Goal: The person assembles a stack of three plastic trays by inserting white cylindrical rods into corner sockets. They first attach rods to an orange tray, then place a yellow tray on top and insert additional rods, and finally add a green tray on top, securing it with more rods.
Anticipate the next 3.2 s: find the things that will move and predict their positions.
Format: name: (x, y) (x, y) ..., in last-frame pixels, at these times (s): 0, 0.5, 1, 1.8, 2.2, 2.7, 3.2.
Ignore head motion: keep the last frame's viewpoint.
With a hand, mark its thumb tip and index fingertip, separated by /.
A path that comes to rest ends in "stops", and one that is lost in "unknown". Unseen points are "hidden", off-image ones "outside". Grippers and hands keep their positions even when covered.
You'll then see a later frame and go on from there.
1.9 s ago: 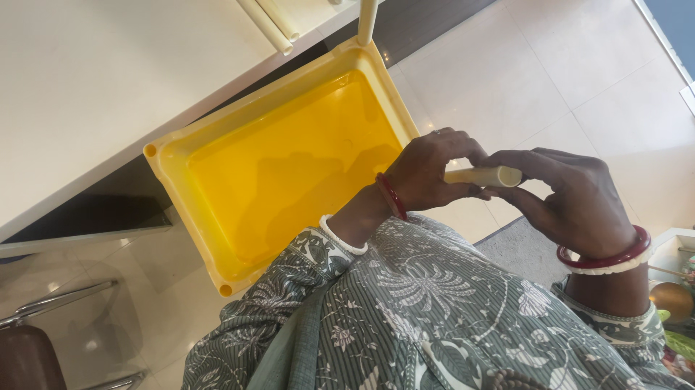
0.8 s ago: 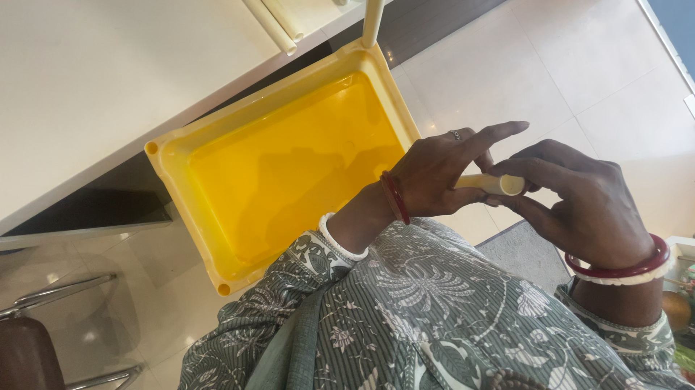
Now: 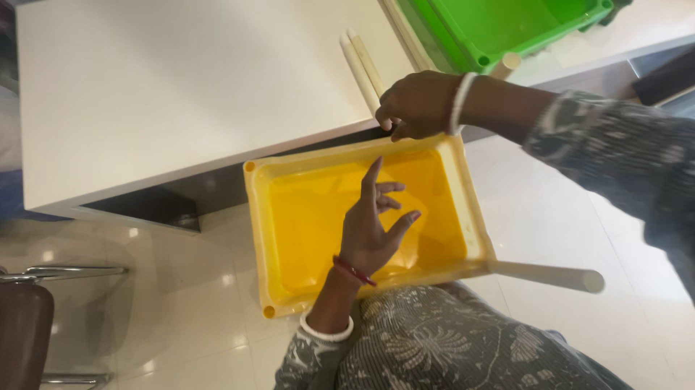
white cylindrical rod: (367, 65) (366, 50) (378, 68) (328, 210) (303, 218) (281, 167) (270, 129)
white cylindrical rod: (359, 75) (356, 58) (367, 70) (324, 220) (296, 219) (321, 238) (321, 238)
left hand: (418, 215)/(378, 158) (336, 236)/(315, 204) (328, 247)/(319, 222) (341, 266)/(340, 238) (337, 248)/(341, 220) (305, 175)/(294, 153) (294, 138)/(280, 119)
right hand: (397, 141)/(393, 126) (366, 92)/(385, 71) (371, 98)/(394, 83) (355, 246)/(360, 215) (343, 258)/(340, 232) (276, 171)/(284, 153) (278, 121)/(279, 112)

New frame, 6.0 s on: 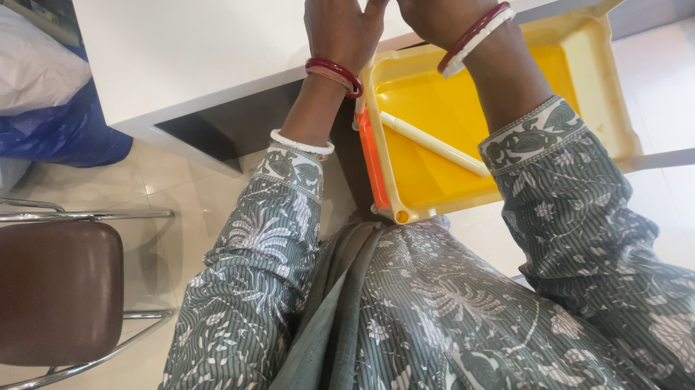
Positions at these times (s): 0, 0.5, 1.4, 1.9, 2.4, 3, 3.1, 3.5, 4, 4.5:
white cylindrical rod: (433, 144) (433, 144) (428, 144) (490, 207) (478, 219) (476, 222) (475, 222) (476, 223) (473, 227) (464, 229)

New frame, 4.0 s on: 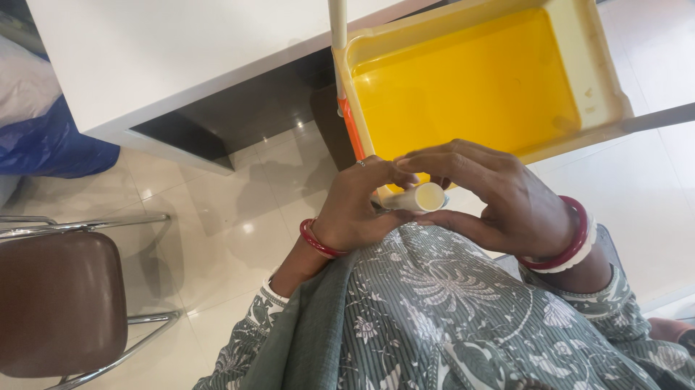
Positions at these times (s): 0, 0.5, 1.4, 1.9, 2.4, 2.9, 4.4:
white cylindrical rod: (414, 199) (405, 203) (405, 207) (403, 209) (403, 212) (402, 210) (408, 207)
left hand: (416, 216)/(409, 179) (420, 228)/(410, 178) (405, 225)/(411, 171) stops
right hand: (419, 224)/(411, 174) (419, 224)/(407, 171) (414, 237)/(403, 186) (416, 243)/(396, 197) (415, 246)/(392, 208) (411, 240)/(397, 201) (418, 227)/(402, 196)

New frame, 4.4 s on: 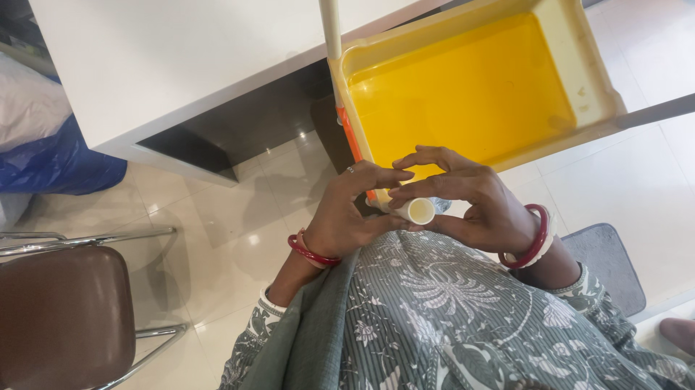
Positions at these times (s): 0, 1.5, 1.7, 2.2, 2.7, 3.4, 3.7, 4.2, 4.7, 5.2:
white cylindrical rod: (406, 208) (402, 211) (404, 213) (404, 217) (403, 220) (339, 205) stops
left hand: (406, 229)/(404, 180) (404, 231)/(404, 192) (402, 232)/(405, 195) (402, 237)/(410, 201) (406, 250)/(415, 210) (306, 253)/(298, 216) (253, 257)/(237, 243) (490, 124)/(488, 117) (496, 100)/(492, 95) (415, 85)/(309, 17)
right hand: (418, 228)/(400, 197) (408, 236)/(394, 208) (408, 242)/(397, 209) (407, 245)/(391, 215) (412, 258)/(396, 223) unknown

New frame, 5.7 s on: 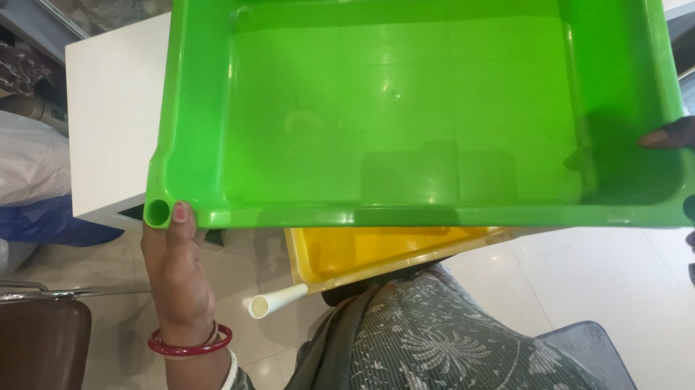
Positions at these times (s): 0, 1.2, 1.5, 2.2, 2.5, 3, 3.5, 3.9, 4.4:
green plastic tray: (413, 108) (354, 155) (354, 152) (356, 157) (358, 155) (363, 151) (367, 152) (361, 165) (353, 157)
left hand: (176, 204)/(178, 166) (206, 249)/(206, 230) (204, 242)/(210, 228) (204, 255)/(206, 234) (202, 250)/(209, 234) (208, 251)/(210, 228) (210, 253)/(216, 232) (213, 256)/(214, 233) (194, 269)/(189, 243)
right hand: (645, 107)/(630, 99) (553, 125)/(527, 116) (547, 119)/(527, 115) (551, 125)/(527, 121) (558, 125)/(531, 116) (560, 115)/(541, 119) (569, 116)/(549, 117) (569, 136)/(543, 128) (633, 167)/(624, 145)

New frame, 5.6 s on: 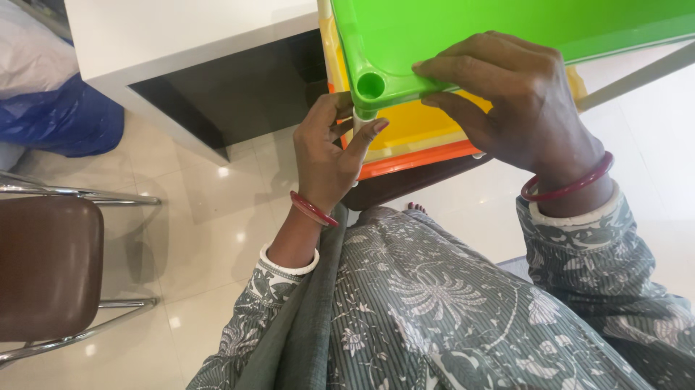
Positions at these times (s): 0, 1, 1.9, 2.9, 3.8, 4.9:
white cylindrical rod: (362, 130) (360, 127) (364, 122) (368, 115) (363, 121) (365, 116)
green plastic tray: (510, 24) (476, 55) (483, 48) (480, 48) (480, 53) (486, 55)
left hand: (384, 120)/(365, 103) (372, 123)/(362, 98) (379, 128)/(368, 102) (390, 106)/(385, 99) (392, 126)/(380, 128) (393, 116)/(392, 109)
right hand: (431, 96)/(428, 75) (380, 108)/(363, 77) (381, 106)/(375, 86) (383, 107)/(373, 90) (385, 108)/(374, 90) (390, 106)/(376, 90)

